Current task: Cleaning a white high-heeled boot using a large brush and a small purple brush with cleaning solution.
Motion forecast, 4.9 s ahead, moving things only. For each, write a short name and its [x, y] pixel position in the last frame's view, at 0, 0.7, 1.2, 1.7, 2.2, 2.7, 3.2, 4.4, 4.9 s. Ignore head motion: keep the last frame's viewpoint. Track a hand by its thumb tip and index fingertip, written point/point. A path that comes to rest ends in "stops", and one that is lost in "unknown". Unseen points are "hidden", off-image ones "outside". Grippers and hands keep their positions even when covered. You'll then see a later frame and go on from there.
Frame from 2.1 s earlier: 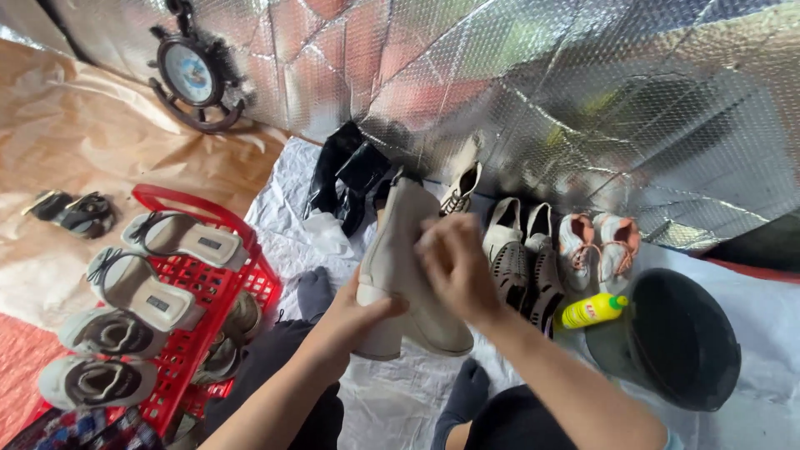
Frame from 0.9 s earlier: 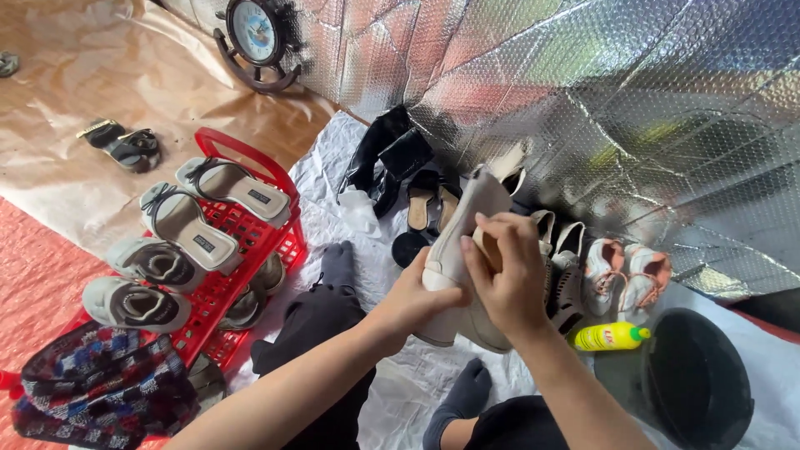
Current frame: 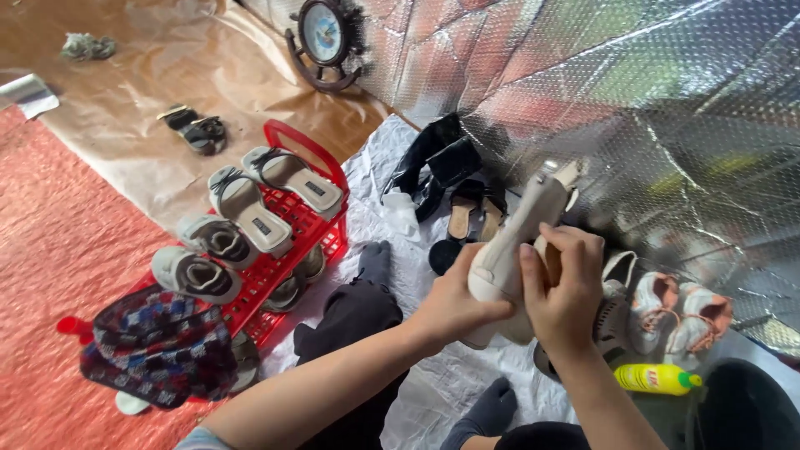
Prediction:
white high-heeled lace-up boot: [515, 250] [523, 277] [518, 265] [507, 258] [502, 257] [507, 260] [517, 265] [515, 272] [512, 275]
wooden shoe brush with black bristles: [546, 256] [581, 249] [551, 253] [542, 239] [533, 246] [534, 250] [562, 252] hidden hidden
left hand: [525, 312]/[497, 254] [514, 319]/[499, 264] [522, 317]/[498, 258] [514, 301]/[489, 249] [519, 308]/[494, 260] [520, 313]/[498, 265] [536, 322]/[507, 273] [531, 329]/[517, 278] [522, 339]/[515, 280]
right hand: [528, 243]/[547, 232] [599, 215]/[592, 221] [564, 227]/[572, 214] [532, 227]/[560, 216] [524, 232]/[547, 234] [514, 241]/[535, 240] [535, 230]/[551, 231] [529, 251]/[546, 231] [541, 247]/[562, 226]

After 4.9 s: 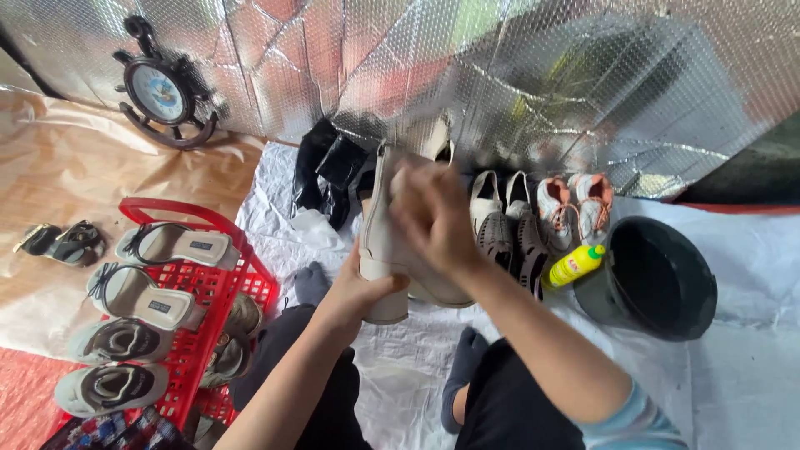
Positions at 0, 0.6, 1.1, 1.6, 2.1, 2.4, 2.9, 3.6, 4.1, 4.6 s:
white high-heeled lace-up boot: [390, 235] [391, 245] [346, 213] [345, 215] [335, 205] [342, 206] [347, 209] [357, 208] [373, 213] [387, 207]
wooden shoe brush with black bristles: hidden [404, 192] [498, 174] hidden hidden hidden hidden [491, 242] [452, 128] [443, 210]
left hand: [417, 284]/[399, 239] [402, 286]/[381, 231] [367, 252]/[335, 224] [372, 245]/[336, 228] [362, 236]/[327, 223] [360, 242]/[332, 228] [363, 243]/[335, 222] [375, 241]/[348, 219] [394, 248]/[368, 223] [415, 240]/[377, 213]
right hand: [397, 201]/[403, 176] [392, 184]/[410, 226] [485, 171]/[496, 156] [469, 213]/[477, 207] [429, 287]/[426, 274] [425, 289]/[426, 286] [425, 289]/[426, 284] [481, 243]/[492, 240] [446, 136]/[460, 113] [447, 185]/[442, 188]

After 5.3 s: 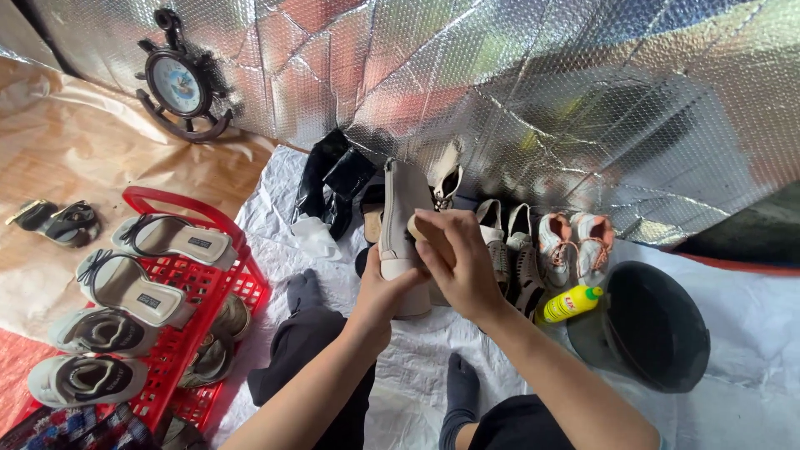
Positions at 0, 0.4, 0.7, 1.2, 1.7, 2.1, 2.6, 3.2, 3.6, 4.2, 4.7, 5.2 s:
white high-heeled lace-up boot: [405, 231] [409, 238] [414, 240] [403, 235] [415, 247] [406, 247] [420, 254] [353, 225] [336, 223] [353, 219] [396, 222] [441, 235]
wooden shoe brush with black bristles: [428, 234] [436, 224] [436, 219] [418, 223] [444, 227] [428, 232] [443, 284] [453, 323] [458, 340] [441, 309] [441, 318] [441, 318]
purple toothbrush: [531, 327] [531, 327] [531, 327] [531, 327] [531, 327] [531, 327] [531, 327] [531, 327] [531, 327] [531, 327] [531, 324] [527, 351]
left hand: [439, 271]/[404, 243] [445, 278]/[410, 248] [443, 281]/[407, 248] [438, 282]/[404, 248] [436, 288]/[402, 254] [439, 289]/[408, 257] [441, 290]/[414, 261] [378, 260]/[339, 239] [349, 258]/[319, 237] [365, 263]/[343, 239] [405, 269]/[378, 245] [449, 277]/[418, 242]
right hand: [423, 239]/[423, 213] [427, 231]/[430, 204] [428, 225]/[431, 202] [413, 232]/[420, 204] [428, 230]/[436, 206] [419, 238]/[426, 207] [434, 221]/[432, 197] [515, 291]/[519, 293] [455, 343]/[462, 330] [451, 314]/[458, 300] [531, 329]/[535, 332] [522, 373]/[516, 373]

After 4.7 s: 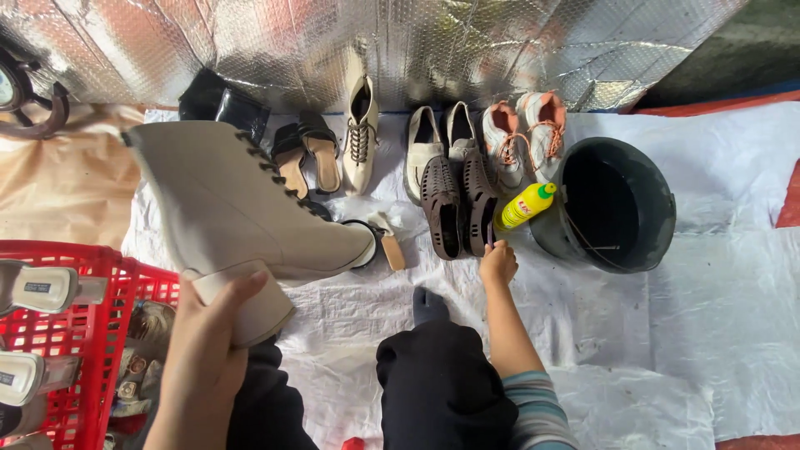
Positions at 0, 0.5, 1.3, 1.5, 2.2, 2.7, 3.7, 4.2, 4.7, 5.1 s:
white high-heeled lace-up boot: [231, 212] [293, 216] [270, 248] [289, 246] [303, 246] [291, 249] [274, 256] [274, 261] [282, 259] [287, 257]
purple toothbrush: [490, 239] [489, 270] [608, 240] [594, 242] [598, 240] [604, 251] [626, 250] [648, 249] [681, 266] [654, 267]
left hand: [258, 277]/[224, 247] [310, 279]/[274, 230] [305, 292]/[261, 257] [304, 292]/[275, 248] [312, 301]/[282, 249] [301, 306]/[274, 249] [288, 315]/[260, 259] [287, 318]/[259, 260] [293, 317]/[265, 259] [299, 317]/[272, 258]
right hand: [490, 244]/[496, 246] [487, 293]/[481, 294] [618, 242]/[618, 250] [601, 248]/[598, 252] [610, 256]/[600, 250] [622, 269]/[603, 261] [615, 283]/[619, 279] [613, 281]/[617, 282] [624, 283]/[628, 284] [608, 289]/[609, 292]

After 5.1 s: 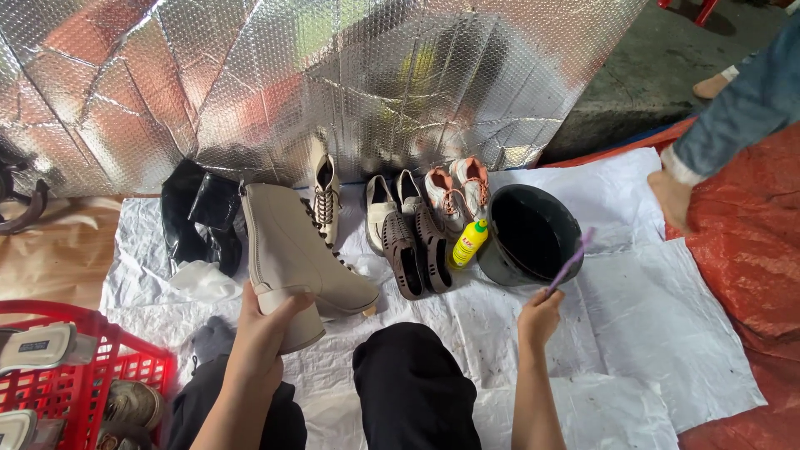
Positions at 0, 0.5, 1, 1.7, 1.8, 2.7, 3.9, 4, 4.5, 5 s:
white high-heeled lace-up boot: [294, 256] [297, 257] [297, 255] [292, 245] [293, 246] [269, 231] [225, 256] stops
purple toothbrush: [569, 265] [572, 281] [525, 272] [499, 257] [468, 260] [467, 238] [344, 254] [321, 269] [328, 266] [332, 256]
left hand: [307, 294]/[279, 264] [312, 294]/[282, 262] [311, 295]/[281, 261] [312, 272]/[283, 249] [309, 271]/[283, 247] [266, 299]/[254, 266] [250, 278]/[239, 279] [253, 278]/[241, 278] [255, 281]/[248, 281] [253, 281]/[249, 285]
right hand: [543, 290]/[544, 293] [535, 293]/[532, 298] [501, 292]/[496, 298] [472, 284]/[466, 282] [447, 287]/[441, 288] [426, 257]/[419, 263] [362, 288]/[361, 288] [348, 294]/[350, 295] [353, 298]/[350, 300] [350, 292]/[349, 290]

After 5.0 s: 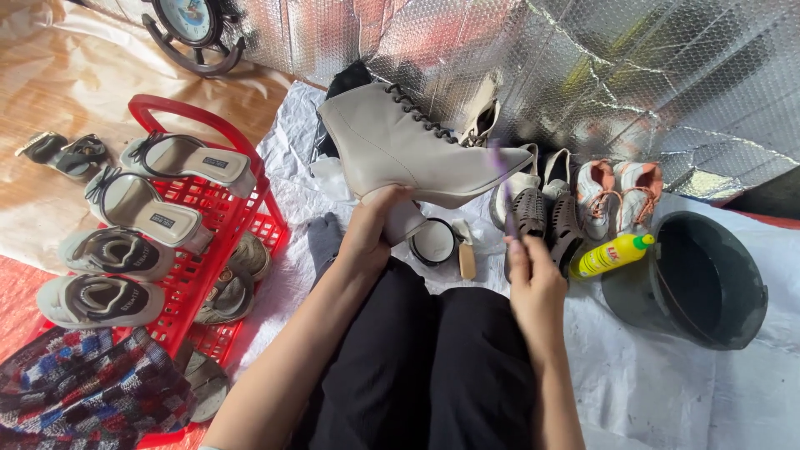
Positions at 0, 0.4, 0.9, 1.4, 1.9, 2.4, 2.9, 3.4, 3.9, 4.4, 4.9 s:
purple toothbrush: [506, 195] [467, 217] [519, 207] [539, 216] [520, 221] [495, 230] [500, 232] [517, 237] [549, 209] [505, 209] [515, 209]
right hand: [512, 241]/[505, 240] [496, 254]/[489, 251] [532, 252]/[518, 249] [542, 262]/[527, 264] [530, 266]/[515, 271] [517, 270]/[509, 271] [522, 271]/[513, 271] [527, 269]/[516, 273] [552, 263]/[554, 254] [517, 260]/[515, 259] [538, 255]/[527, 256]

